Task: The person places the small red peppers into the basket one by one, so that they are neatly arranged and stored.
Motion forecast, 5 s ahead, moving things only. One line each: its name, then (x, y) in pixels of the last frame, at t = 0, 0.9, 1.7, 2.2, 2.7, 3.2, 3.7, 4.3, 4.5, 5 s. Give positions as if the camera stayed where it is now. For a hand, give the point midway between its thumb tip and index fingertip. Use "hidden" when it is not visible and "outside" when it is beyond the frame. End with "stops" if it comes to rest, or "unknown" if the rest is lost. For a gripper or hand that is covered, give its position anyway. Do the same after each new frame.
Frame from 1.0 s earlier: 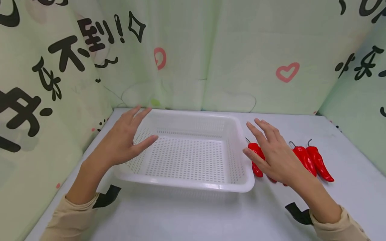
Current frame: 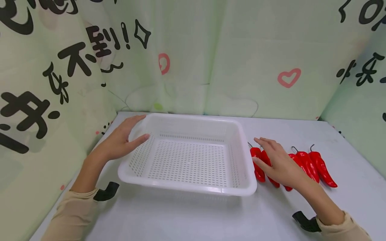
small red pepper: (258, 165) (258, 165) (257, 165) (258, 162) (261, 157) (262, 147) (257, 138) (251, 133) (248, 130) (241, 123)
left hand: (153, 127) (154, 134) stops
right hand: (258, 151) (252, 157) (252, 160) (253, 160) (257, 153) (258, 144) (254, 133) (247, 127) (245, 125) (238, 118)

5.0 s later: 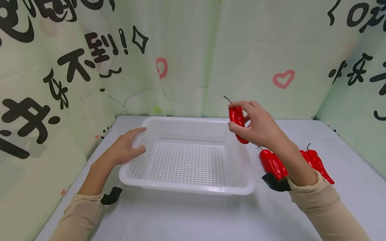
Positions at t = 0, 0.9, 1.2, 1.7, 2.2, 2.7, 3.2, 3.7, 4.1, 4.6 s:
small red pepper: (238, 123) (215, 118) (208, 118) (196, 119) (182, 121) (172, 130) (172, 139) (174, 146) (172, 150) (159, 165)
right hand: (235, 118) (213, 113) (206, 113) (194, 115) (180, 117) (171, 126) (171, 136) (171, 143) (171, 146) (171, 149)

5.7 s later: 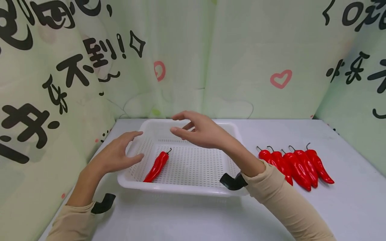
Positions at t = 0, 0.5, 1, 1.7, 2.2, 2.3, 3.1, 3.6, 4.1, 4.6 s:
small red pepper: (268, 161) (268, 161) (268, 161) (268, 161) (268, 161) (268, 161) (268, 161) (268, 161) (268, 161) (261, 168)
right hand: (179, 126) (203, 134) (231, 144) (254, 153) (261, 154) (262, 154) (267, 154) (268, 156) (266, 161) (264, 165)

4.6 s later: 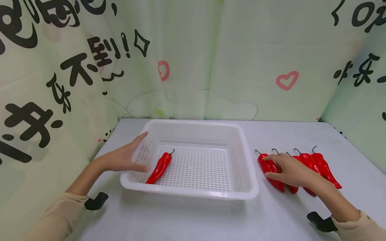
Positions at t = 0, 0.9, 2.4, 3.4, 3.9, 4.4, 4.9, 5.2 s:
small red pepper: (270, 172) (268, 171) (276, 146) (253, 128) (239, 123) (230, 122) (217, 121) (210, 121)
right hand: (269, 168) (267, 169) (271, 144) (248, 127) (236, 122) (228, 120) (216, 120) (209, 120)

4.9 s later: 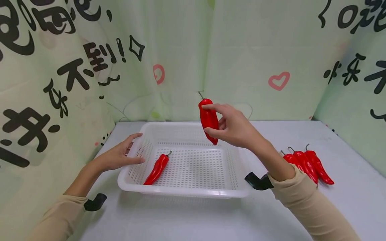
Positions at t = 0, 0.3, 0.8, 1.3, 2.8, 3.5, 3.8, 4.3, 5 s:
small red pepper: (209, 120) (202, 121) (193, 122) (182, 128) (179, 162) (172, 168) stops
right hand: (210, 120) (203, 121) (194, 121) (184, 128) (181, 157) (178, 162) (179, 158) (179, 148) (197, 134)

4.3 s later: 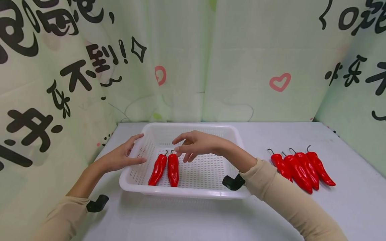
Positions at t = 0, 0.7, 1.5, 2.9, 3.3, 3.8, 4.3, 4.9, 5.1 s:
small red pepper: (282, 168) (282, 168) (282, 168) (282, 168) (282, 168) (282, 168) (282, 168) (278, 173) (275, 173)
right hand: (181, 149) (198, 135) (223, 142) (250, 149) (257, 152) (266, 155) (273, 158) (277, 161) (274, 163)

